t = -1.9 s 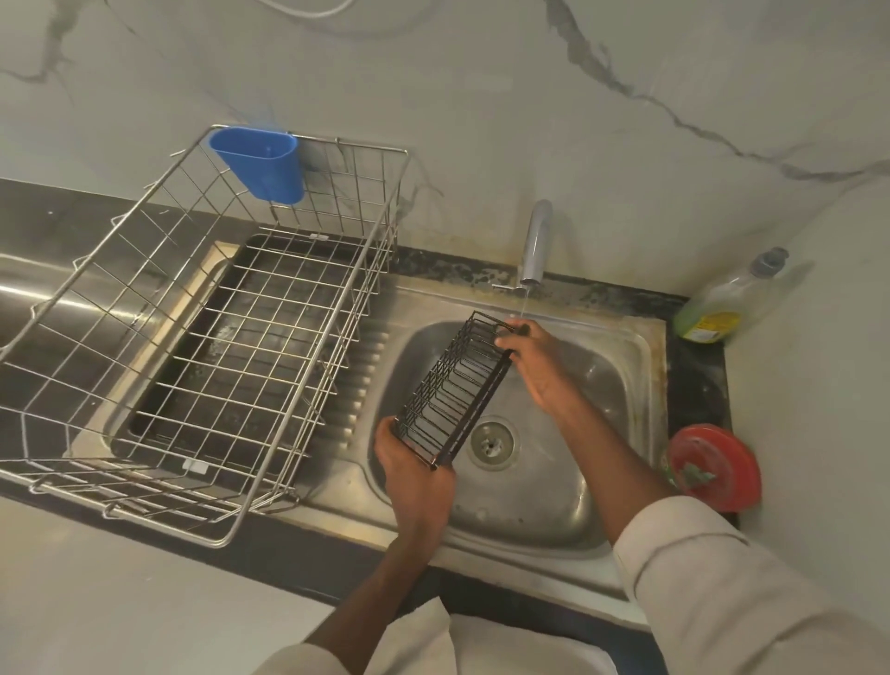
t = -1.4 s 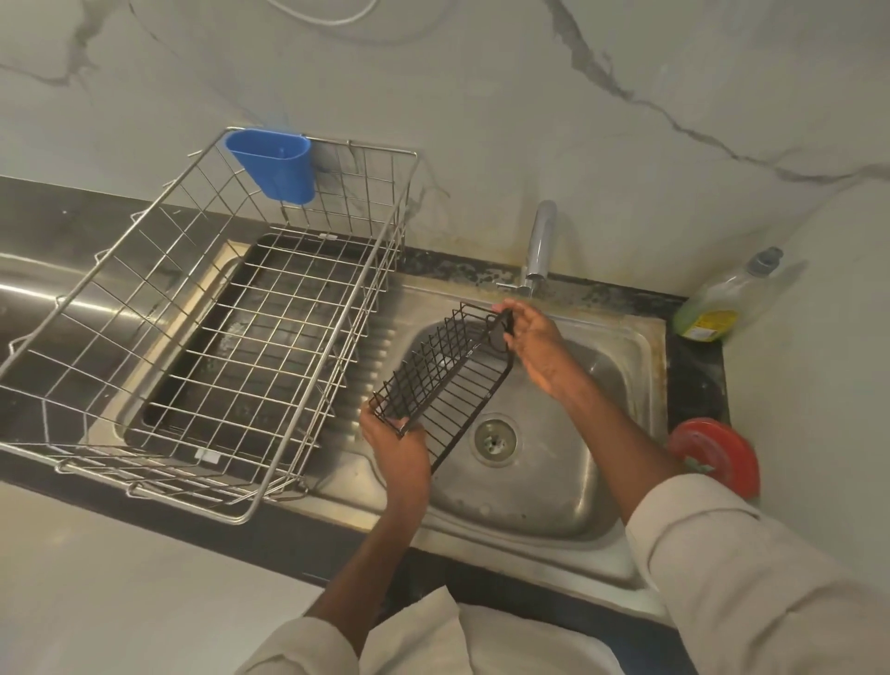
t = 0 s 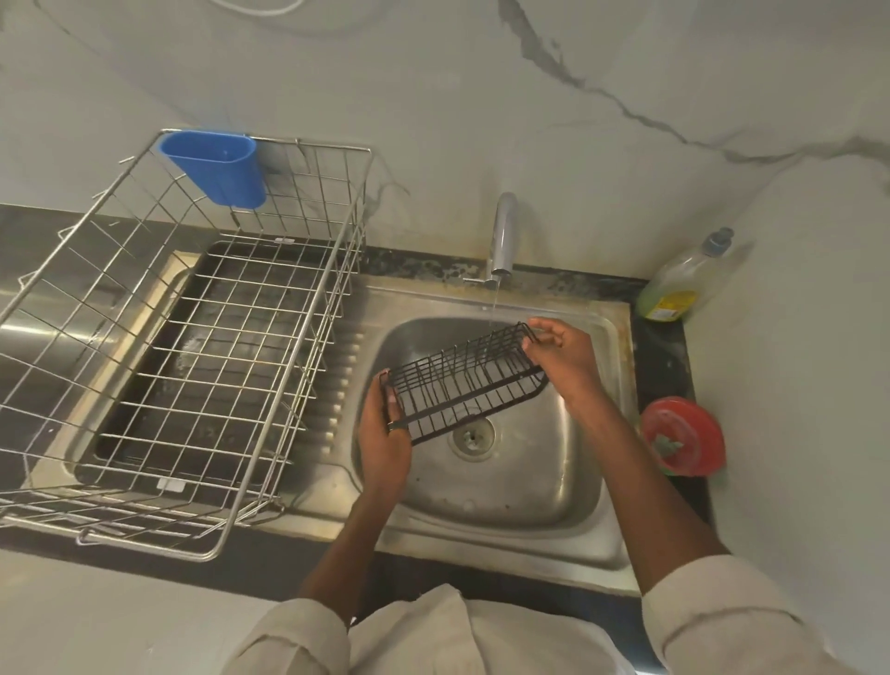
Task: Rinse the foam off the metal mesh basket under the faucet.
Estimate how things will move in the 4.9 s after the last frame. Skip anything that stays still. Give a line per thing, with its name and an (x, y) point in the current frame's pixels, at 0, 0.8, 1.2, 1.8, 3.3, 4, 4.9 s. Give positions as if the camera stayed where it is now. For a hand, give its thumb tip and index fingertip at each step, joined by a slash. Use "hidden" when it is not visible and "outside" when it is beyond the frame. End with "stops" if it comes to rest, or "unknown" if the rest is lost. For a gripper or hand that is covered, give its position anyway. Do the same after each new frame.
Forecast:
black wire mesh basket: (464, 381) (456, 358) (449, 356) (498, 341) (569, 371) (544, 385) (499, 369)
left hand: (392, 397)/(389, 371) (387, 367)/(384, 337) (386, 366)/(379, 337) (428, 331)/(434, 309) (491, 349)/(504, 328) (510, 342)/(517, 338) (437, 319)/(477, 328)
right hand: (528, 349)/(531, 324) (521, 325)/(526, 306) (516, 321)/(517, 301) (574, 322)/(582, 305) (649, 369)/(632, 370) (592, 377)/(592, 363) (560, 380)/(555, 389)

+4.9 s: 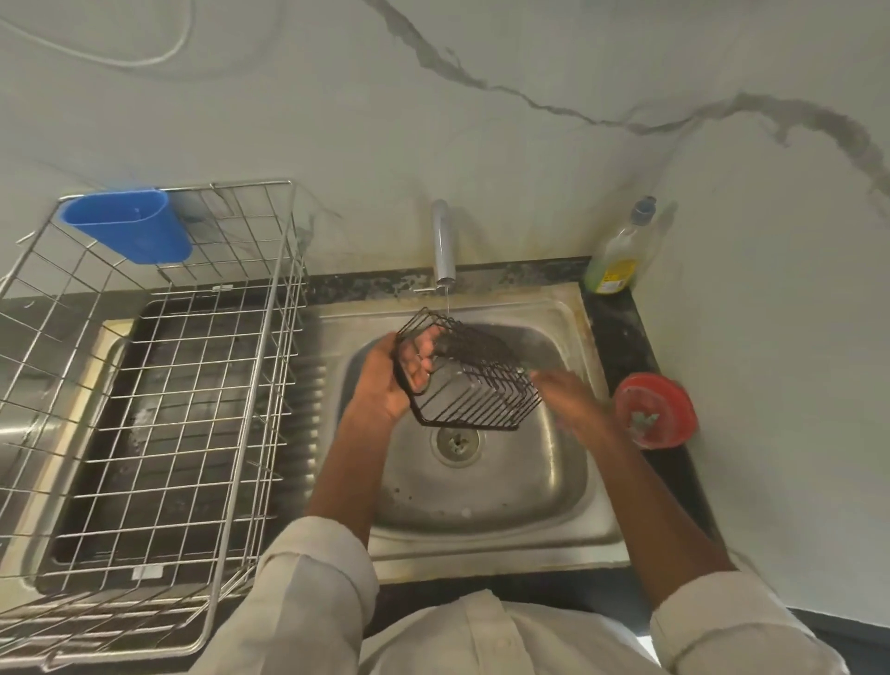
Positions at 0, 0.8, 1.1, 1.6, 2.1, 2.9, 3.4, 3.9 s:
black wire mesh basket: (466, 373) (434, 345) (420, 344) (450, 340) (472, 328) (489, 337) (478, 347) (480, 355)
left hand: (395, 336)/(436, 338) (365, 361)/(375, 346) (356, 368)/(371, 357) (401, 377)/(412, 369) (427, 351)/(440, 341) (436, 328)/(449, 327) (431, 349)/(442, 345) (428, 335)/(434, 324)
right hand: (527, 371)/(524, 380) (485, 318)/(488, 328) (464, 307)/(462, 316) (464, 316)/(448, 315) (469, 302)/(457, 310) (511, 312)/(529, 300) (488, 307)/(512, 325) (508, 305)/(515, 325)

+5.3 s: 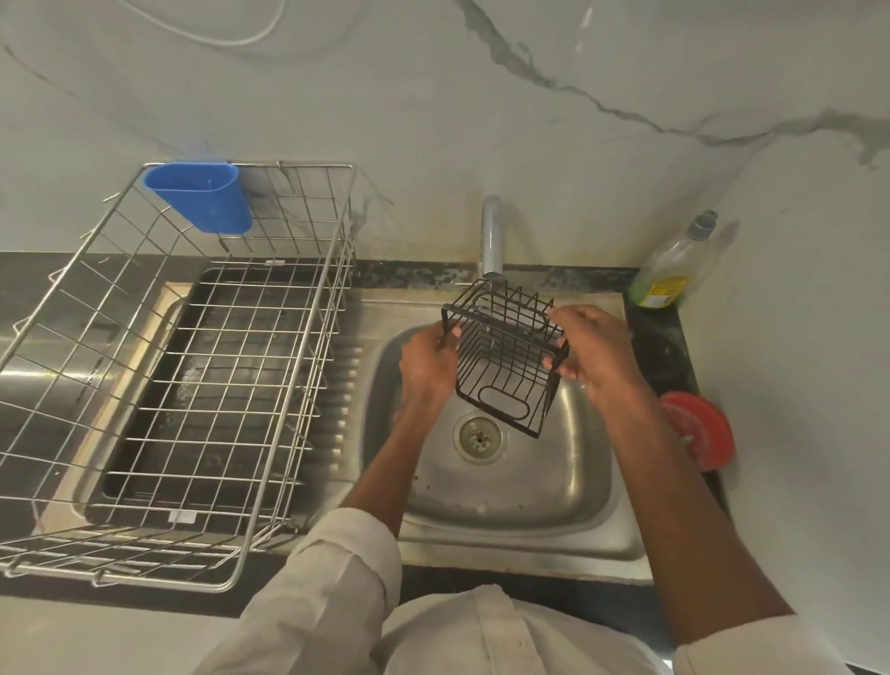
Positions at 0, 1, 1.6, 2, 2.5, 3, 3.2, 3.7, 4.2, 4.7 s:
black wire mesh basket: (505, 355) (524, 356) (519, 369) (489, 360) (484, 349) (449, 348) (456, 362) (491, 375) (487, 373) (485, 369)
left hand: (456, 327)/(457, 321) (466, 332)/(465, 308) (470, 311)/(472, 311) (412, 311)/(442, 328) (450, 307)/(448, 323) (420, 331)/(416, 342) (429, 344)/(422, 354) (461, 352)/(454, 363) (444, 351)/(459, 365) (442, 362)/(454, 381)
right hand: (553, 315)/(554, 316) (564, 330)/(559, 338) (545, 332)/(540, 342) (537, 321)/(535, 323) (520, 282)/(525, 296) (499, 316)/(497, 317) (491, 336)/(492, 329) (520, 335)/(500, 333) (520, 325)/(498, 331) (520, 324)/(503, 333)

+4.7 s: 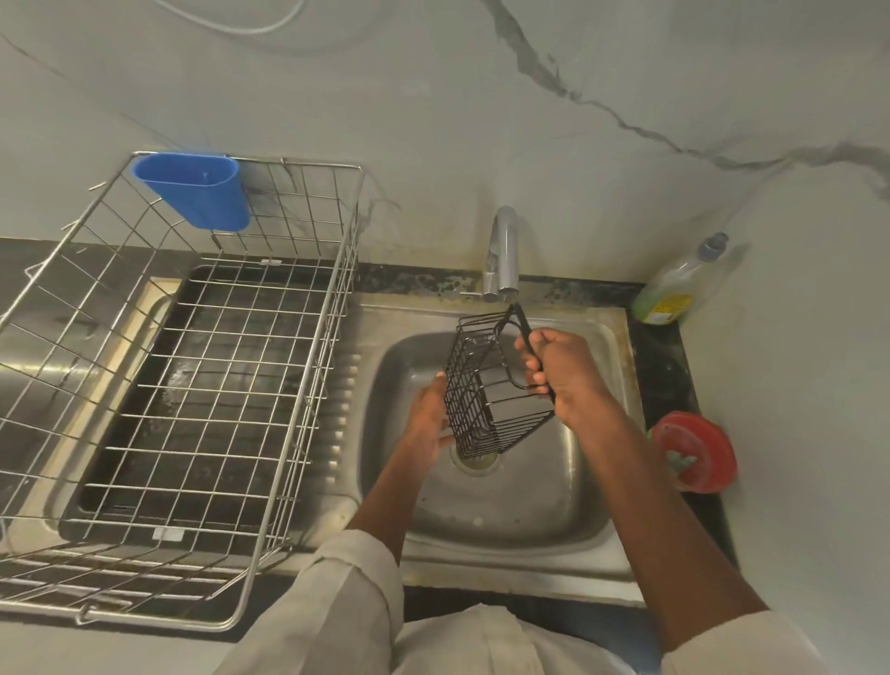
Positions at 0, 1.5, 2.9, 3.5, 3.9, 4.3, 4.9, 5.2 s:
black wire mesh basket: (494, 383) (513, 379) (505, 394) (524, 401) (524, 374) (504, 343) (494, 370) (496, 370)
left hand: (448, 373)/(458, 392) (452, 369)/(456, 391) (453, 402)/(480, 388) (484, 363)/(501, 355) (468, 324)/(488, 332) (446, 337)/(470, 373) (418, 343)/(432, 343) (411, 348)/(418, 362)
right hand: (534, 340)/(517, 348) (555, 328)/(539, 325) (553, 348)/(583, 351) (530, 395)/(575, 336) (524, 386)/(572, 327) (525, 407)/(541, 332) (496, 382)/(515, 337) (568, 342)/(566, 359)

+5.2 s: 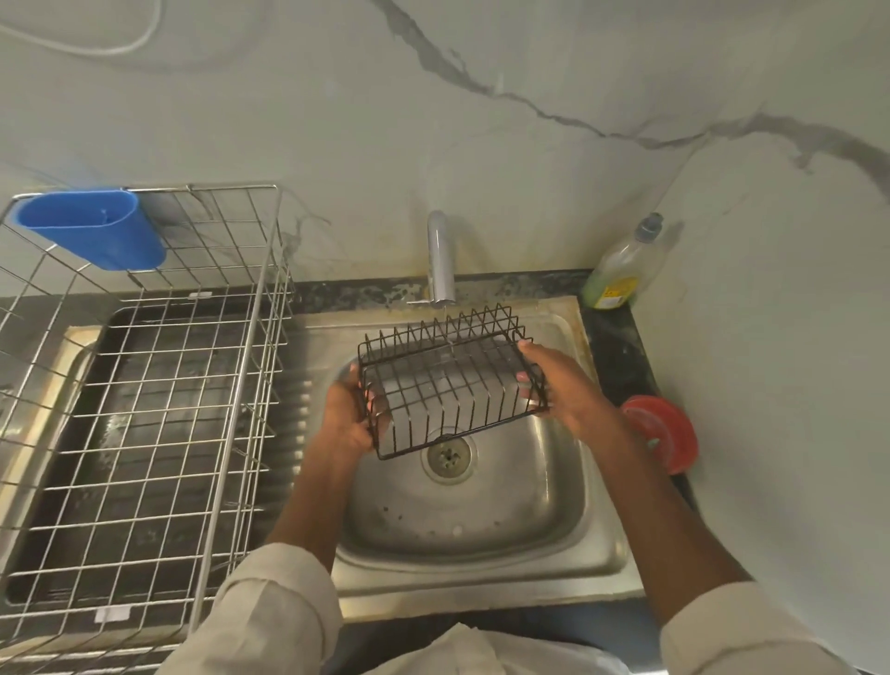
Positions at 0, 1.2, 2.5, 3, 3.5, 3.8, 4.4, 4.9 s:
black wire mesh basket: (451, 381) (423, 395) (457, 379) (464, 400) (476, 421) (478, 431) (468, 398) (479, 419)
left hand: (361, 369)/(368, 384) (354, 428)/(397, 419) (395, 410)/(402, 405) (375, 291)/(393, 302) (398, 274)/(426, 287) (392, 346)/(390, 373) (382, 406)/(401, 403) (337, 381)/(391, 383)
right hand: (517, 344)/(520, 359) (448, 346)/(433, 324) (500, 383)/(515, 345) (474, 391)/(500, 335) (496, 412)/(527, 352) (517, 427)/(533, 357) (539, 415)/(554, 344) (570, 375)/(550, 385)

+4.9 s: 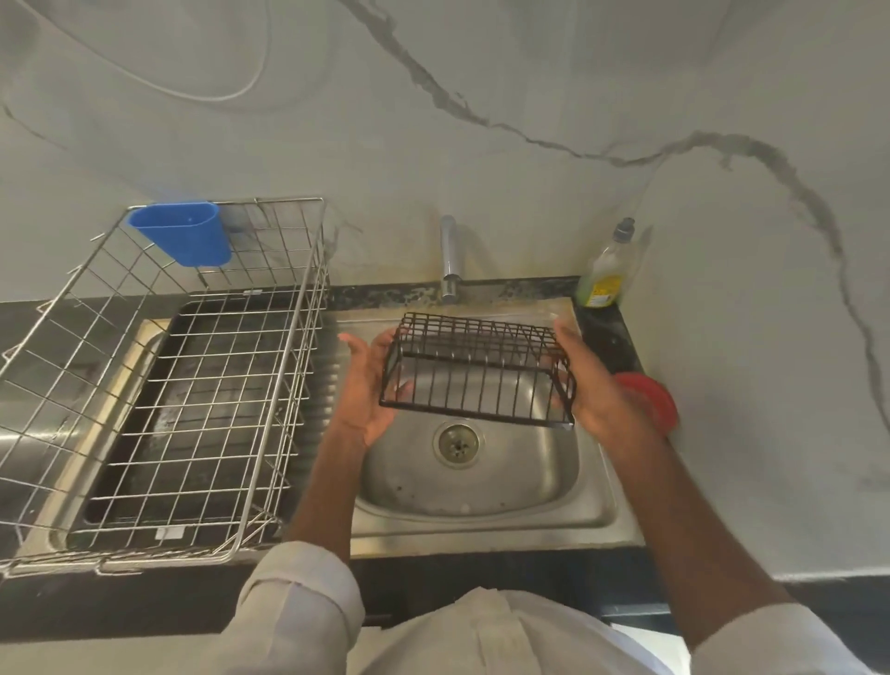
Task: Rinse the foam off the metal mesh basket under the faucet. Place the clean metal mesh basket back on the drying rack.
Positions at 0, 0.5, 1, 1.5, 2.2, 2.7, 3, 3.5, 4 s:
black wire mesh basket: (478, 369) (470, 363) (467, 381) (470, 370) (480, 384) (417, 316) (243, 318) (155, 371) (204, 396)
left hand: (365, 330)/(408, 346) (399, 356)/(397, 345) (418, 340)/(407, 354) (414, 335)/(390, 339) (402, 366)/(392, 362) (319, 321)/(327, 327) (164, 292)/(194, 301) (89, 326)/(120, 339) (153, 351)/(162, 360)
right hand: (552, 331)/(537, 343) (541, 339)/(551, 321) (529, 348)/(536, 326) (540, 345)/(548, 320) (531, 376)/(580, 366) (448, 322)/(498, 289) (264, 297)/(328, 269) (167, 337)/(227, 330) (224, 354)/(264, 346)

